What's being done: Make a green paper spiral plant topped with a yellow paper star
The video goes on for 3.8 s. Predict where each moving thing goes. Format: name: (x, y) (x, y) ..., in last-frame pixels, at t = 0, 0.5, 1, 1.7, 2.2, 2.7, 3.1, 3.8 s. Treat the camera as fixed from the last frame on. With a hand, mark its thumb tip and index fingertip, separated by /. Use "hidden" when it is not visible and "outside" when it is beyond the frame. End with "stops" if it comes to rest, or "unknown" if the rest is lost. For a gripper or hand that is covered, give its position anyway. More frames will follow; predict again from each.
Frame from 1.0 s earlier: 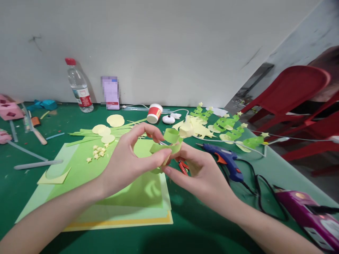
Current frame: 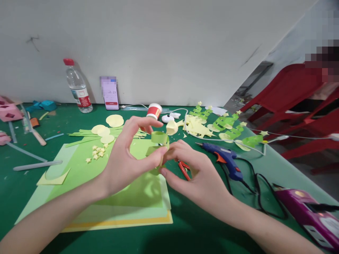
left hand: (160, 147)/(162, 131) (162, 148)/(164, 139) (161, 145)/(161, 143) (165, 149)/(160, 131) (164, 148)/(160, 131) (167, 153)/(163, 129) (138, 128)/(149, 140) (164, 143)/(159, 156)
right hand: (164, 167)/(164, 172) (166, 167)/(162, 170) (160, 164)/(160, 170) (165, 158)/(165, 169) (165, 159)/(165, 169) (167, 159)/(166, 168) (171, 155)/(170, 162) (170, 155)/(164, 162)

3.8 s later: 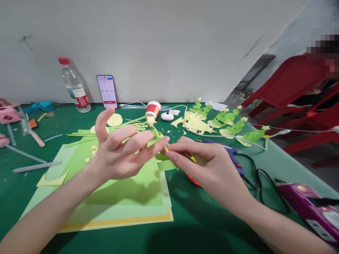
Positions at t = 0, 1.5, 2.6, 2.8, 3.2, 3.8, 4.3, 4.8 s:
green paper spiral on a stick with a yellow star: (159, 138) (164, 139) (178, 126) (180, 125) (185, 124) (176, 129) (172, 126) (181, 136)
left hand: (161, 141)/(156, 155) (159, 143)/(152, 142) (156, 139)/(158, 148) (163, 146)/(158, 154) (162, 143)/(162, 152) (170, 151)/(171, 150) (171, 150)/(168, 148) (179, 160)/(175, 159)
right hand: (168, 154)/(161, 161) (166, 153)/(164, 164) (174, 140)/(171, 140) (175, 139)/(173, 138) (179, 137)/(178, 138) (171, 144)/(169, 145) (182, 136)/(183, 128) (188, 129)/(186, 127)

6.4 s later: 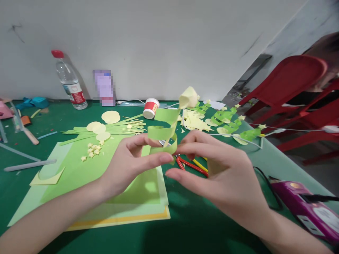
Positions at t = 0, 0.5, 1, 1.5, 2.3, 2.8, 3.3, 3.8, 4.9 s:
green paper spiral on a stick with a yellow star: (169, 128) (169, 127) (171, 126) (161, 155) (159, 153) (160, 153) (158, 151) (153, 146) (156, 147)
left hand: (171, 157)/(163, 150) (171, 155)/(160, 150) (169, 148)/(163, 147) (165, 169)/(158, 168) (163, 171)/(157, 169) (163, 172)/(160, 167) (159, 165)/(159, 165) (155, 159)/(154, 161) (156, 159)/(155, 161)
right hand: (164, 166)/(170, 160) (228, 120)/(239, 118) (224, 99)/(225, 103) (187, 125)/(184, 120) (159, 154)/(163, 149) (159, 148)/(165, 149) (159, 146)/(164, 146) (204, 114)/(211, 125) (222, 157)/(235, 160)

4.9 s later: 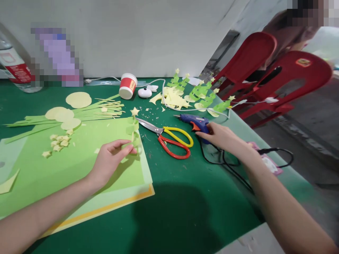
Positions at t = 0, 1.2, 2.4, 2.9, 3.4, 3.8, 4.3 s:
green paper spiral on a stick with a yellow star: (133, 131) (144, 137) (144, 138) (144, 136) (143, 136) stops
blue hot glue gun: (198, 123) hidden hidden hidden (198, 139) (194, 138) (195, 122)
left hand: (135, 144)/(134, 145) (144, 156)/(146, 155) (143, 157)/(146, 154) (142, 157)/(145, 155) (142, 156)/(145, 153) (143, 154)/(146, 155) (141, 151)/(142, 155)

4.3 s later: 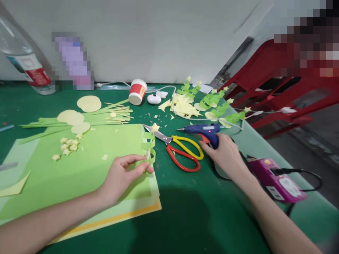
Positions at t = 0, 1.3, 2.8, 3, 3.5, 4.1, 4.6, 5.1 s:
green paper spiral on a stick with a yellow star: (150, 146) (166, 126) (156, 132) (155, 131) (154, 131) (163, 121) (160, 125) (155, 133)
blue hot glue gun: (206, 132) hidden (194, 134) stops
left hand: (150, 162)/(151, 165) (157, 162)/(144, 162) (150, 151)/(137, 152) (153, 152)/(137, 145) (154, 150)/(135, 144) (156, 162)/(151, 144) (144, 137)/(134, 155) (141, 130)/(126, 150)
right hand: (200, 141)/(209, 138) (175, 125)/(186, 130) (162, 132)/(172, 137) (162, 132)/(172, 138) (162, 137)/(171, 143) (168, 112)/(176, 122) (164, 109)/(172, 122) (157, 117)/(168, 129)

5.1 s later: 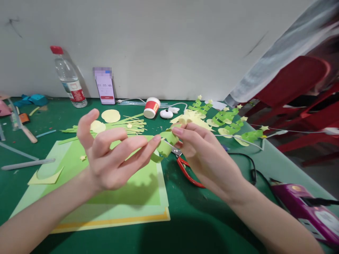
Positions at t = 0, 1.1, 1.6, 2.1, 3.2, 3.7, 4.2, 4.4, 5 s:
green paper spiral on a stick with a yellow star: (168, 141) (166, 144) (165, 143) (165, 141) (183, 120) (188, 117) (187, 118) (196, 112) (256, 74)
left hand: (157, 138)/(145, 151) (155, 140)/(149, 152) (148, 143)/(148, 156) (160, 149)/(147, 159) (124, 122)/(132, 134) (157, 144)/(161, 143) (156, 148)/(158, 156) (156, 147)/(159, 154) (178, 121)/(166, 131)
right hand: (170, 129)/(178, 139) (167, 134)/(174, 142) (168, 129)/(172, 139) (168, 130)/(174, 142) (192, 114)/(196, 122) (197, 112)/(202, 118) (198, 112)/(202, 118) (210, 105)/(216, 113) (265, 70)/(270, 83)

